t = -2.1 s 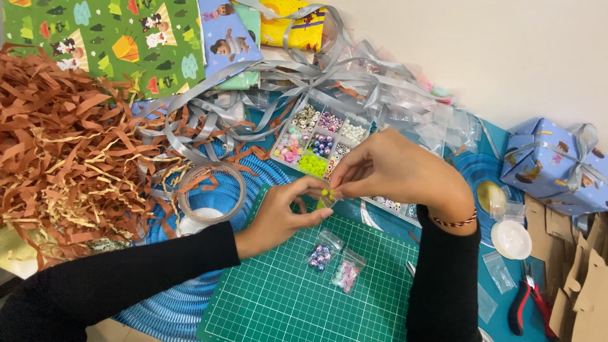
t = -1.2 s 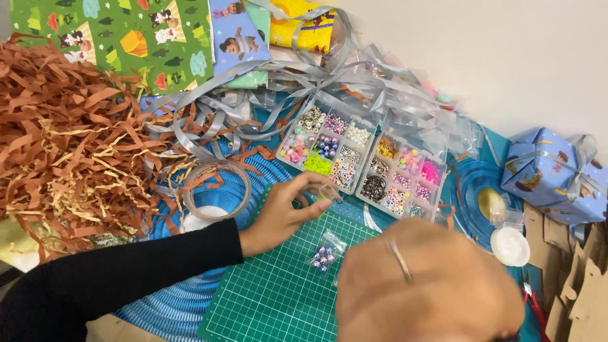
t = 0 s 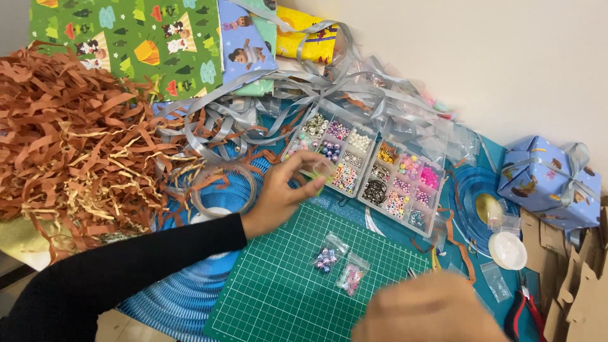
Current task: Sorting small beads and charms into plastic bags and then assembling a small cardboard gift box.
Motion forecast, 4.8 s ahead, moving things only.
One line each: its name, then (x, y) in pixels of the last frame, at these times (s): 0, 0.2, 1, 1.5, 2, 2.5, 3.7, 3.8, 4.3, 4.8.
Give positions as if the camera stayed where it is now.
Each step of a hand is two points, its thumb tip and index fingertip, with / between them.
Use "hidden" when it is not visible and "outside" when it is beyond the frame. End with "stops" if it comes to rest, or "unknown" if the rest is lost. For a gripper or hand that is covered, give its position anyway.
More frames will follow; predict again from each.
small clear bag of lime green beads: (321, 171) (300, 143) (312, 143) (319, 159) (315, 149) (316, 148) (312, 143) (313, 148) (322, 160) (308, 149)
left hand: (323, 179)/(327, 164) (302, 136)/(306, 124) (321, 149)/(320, 133) (328, 167)/(329, 143) (322, 152)/(326, 135) (321, 153)/(323, 137) (319, 148)/(319, 133) (321, 152)/(318, 135) (328, 170)/(327, 149) (320, 150)/(318, 131)
right hand: outside (313, 230)/(335, 240) (282, 227)/(288, 221) (340, 154)/(345, 170) (347, 146)/(345, 162) (327, 174)/(323, 164) (325, 166)/(322, 160) (338, 162)/(334, 154) (334, 148)/(330, 145) (347, 141)/(341, 150)

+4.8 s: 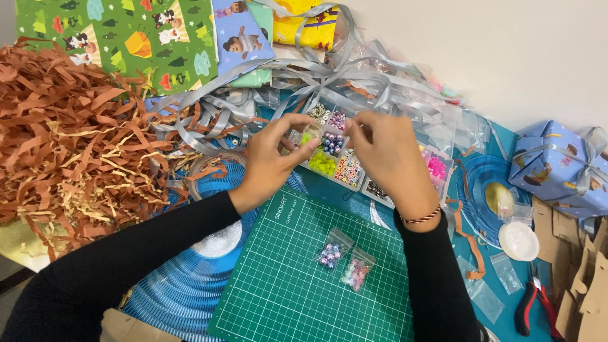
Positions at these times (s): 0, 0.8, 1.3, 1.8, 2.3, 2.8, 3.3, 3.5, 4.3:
small clear bag of lime green beads: (308, 138) (295, 129) (311, 144) (305, 137) (309, 138) (314, 139) (322, 153) (322, 152) (317, 146)
lime green bead: hidden hidden hidden hidden hidden (342, 131) (327, 193) (321, 219) hidden
left hand: (320, 139)/(317, 119) (301, 119)/(299, 103) (320, 146)/(320, 130) (313, 130)/(314, 113) (314, 131)/(316, 114) (322, 143)/(323, 126) (328, 159)/(330, 135) (328, 158)/(328, 135) (326, 152)/(328, 136)
right hand: (349, 128)/(343, 139) (265, 178)/(260, 172) (320, 130)/(320, 130) (324, 161)/(319, 161) (322, 162)/(319, 159) (343, 139)/(342, 129) (340, 149)/(331, 140) (338, 146)/(329, 136) (323, 230)/(333, 236)

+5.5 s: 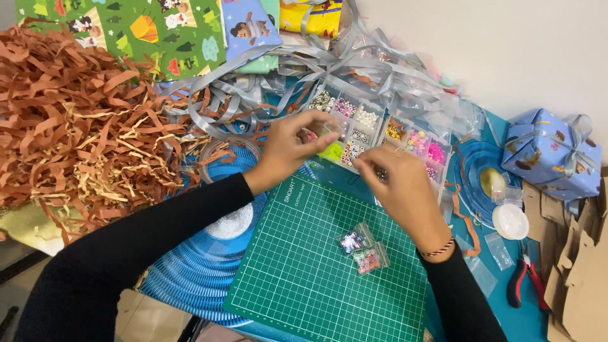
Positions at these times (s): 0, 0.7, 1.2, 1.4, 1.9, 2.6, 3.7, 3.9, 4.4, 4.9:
small clear bag of lime green beads: (328, 133) (330, 138) (332, 179) (319, 204) (319, 204) (319, 204) (316, 216) (316, 218) (328, 223) (333, 231)
lime green bead: hidden hidden hidden (329, 242) (329, 242) hidden hidden hidden (382, 241) (382, 233)
lime green bead: hidden hidden hidden (341, 245) (341, 245) hidden (364, 261) (372, 254) (390, 239) (394, 231)
left hand: (339, 138)/(339, 120) (339, 140)/(339, 123) (341, 152)/(364, 147) (347, 173)/(366, 171) (346, 199)/(356, 195) (330, 250)/(331, 249) (318, 263)/(349, 213) (309, 241)/(338, 215) (331, 252)/(355, 212) (333, 255)/(348, 217)
right hand: (355, 163)/(357, 167) (358, 141)/(357, 137) (363, 161)/(362, 157) (373, 175)/(373, 175) outside/(346, 306) (370, 337)/(354, 311) (380, 231)/(365, 238) (384, 228)/(389, 254) (404, 223)/(384, 213) (385, 246)/(379, 193)

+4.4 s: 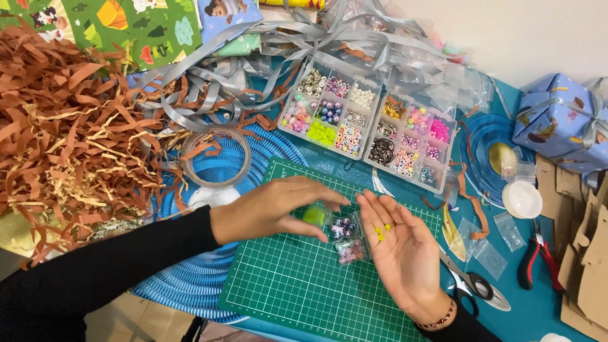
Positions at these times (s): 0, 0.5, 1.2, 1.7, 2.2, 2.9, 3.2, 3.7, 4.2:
small clear bag of lime green beads: (316, 217) (323, 224) (322, 222) (317, 221) (317, 222) (316, 220) (316, 219) (315, 217) (313, 198)
lime green bead: (378, 231) (372, 227) (361, 220) (346, 218) (341, 217) (337, 213) (335, 212) (326, 213) hidden
lime green bead: (388, 227) (387, 224) (375, 218) (361, 219) (356, 220) (355, 217) (353, 217) hidden hidden
lime green bead: (381, 237) (379, 235) (364, 225) (349, 225) (344, 224) hidden hidden hidden hidden
left hand: (323, 245)/(347, 202) (325, 249)/(340, 208) (331, 240)/(339, 193) (333, 246)/(332, 188) (334, 245)/(333, 189) (332, 240)/(333, 187) (332, 239)/(333, 186) (333, 238)/(335, 183) (324, 208)/(318, 173)
right hand: (403, 209)/(382, 199) (379, 238)/(371, 180) (365, 228)/(356, 180) (349, 224)/(342, 184) (345, 224)/(337, 183) (341, 220)/(335, 187) (340, 219)/(331, 190) (339, 215)/(334, 189) (314, 267)/(307, 258)

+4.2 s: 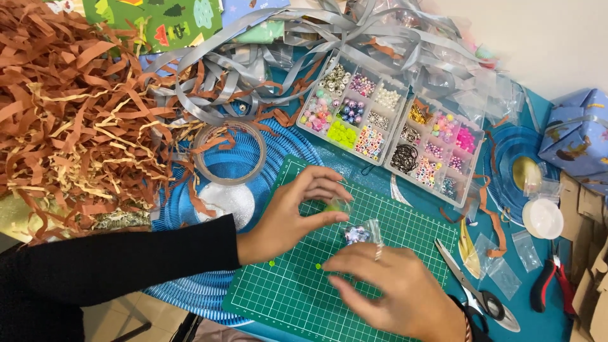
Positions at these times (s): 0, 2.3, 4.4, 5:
left hand: (345, 219)/(340, 180) (352, 232)/(350, 188) stops

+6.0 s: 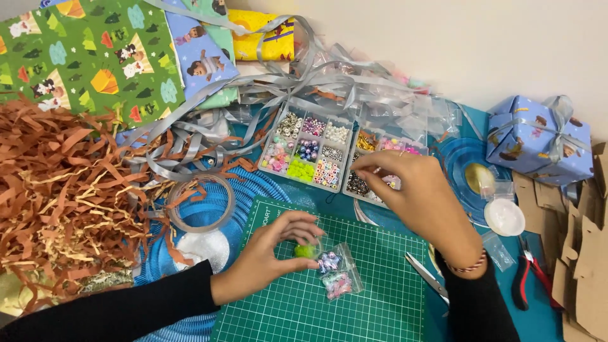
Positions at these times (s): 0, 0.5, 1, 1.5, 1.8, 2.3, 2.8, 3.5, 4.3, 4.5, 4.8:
small clear bag of lime green beads: (307, 250) (300, 246) (300, 240) (284, 205) (283, 204) (283, 203) (283, 203) (284, 203) (281, 204) stops
lime green bead: hidden hidden hidden (292, 165) (282, 180) (287, 192) hidden hidden hidden hidden hidden
left hand: (318, 267)/(316, 221) (312, 261)/(307, 220) (312, 254)/(306, 214) (296, 215)/(279, 178) (295, 214)/(278, 178) (296, 214)/(279, 177) (296, 213)/(279, 177) (295, 213)/(279, 178) (295, 214)/(278, 177) (295, 214)/(278, 176) (285, 200)/(270, 173)
right hand: (359, 174)/(352, 171) (294, 167)/(298, 177) (304, 167)/(315, 176) (297, 167)/(290, 152) (288, 186)/(279, 171) (291, 198)/(282, 189) (300, 170)/(293, 164) (301, 173)/(296, 169) (290, 196)/(283, 191) (288, 197)/(281, 193) (305, 149)/(298, 142)

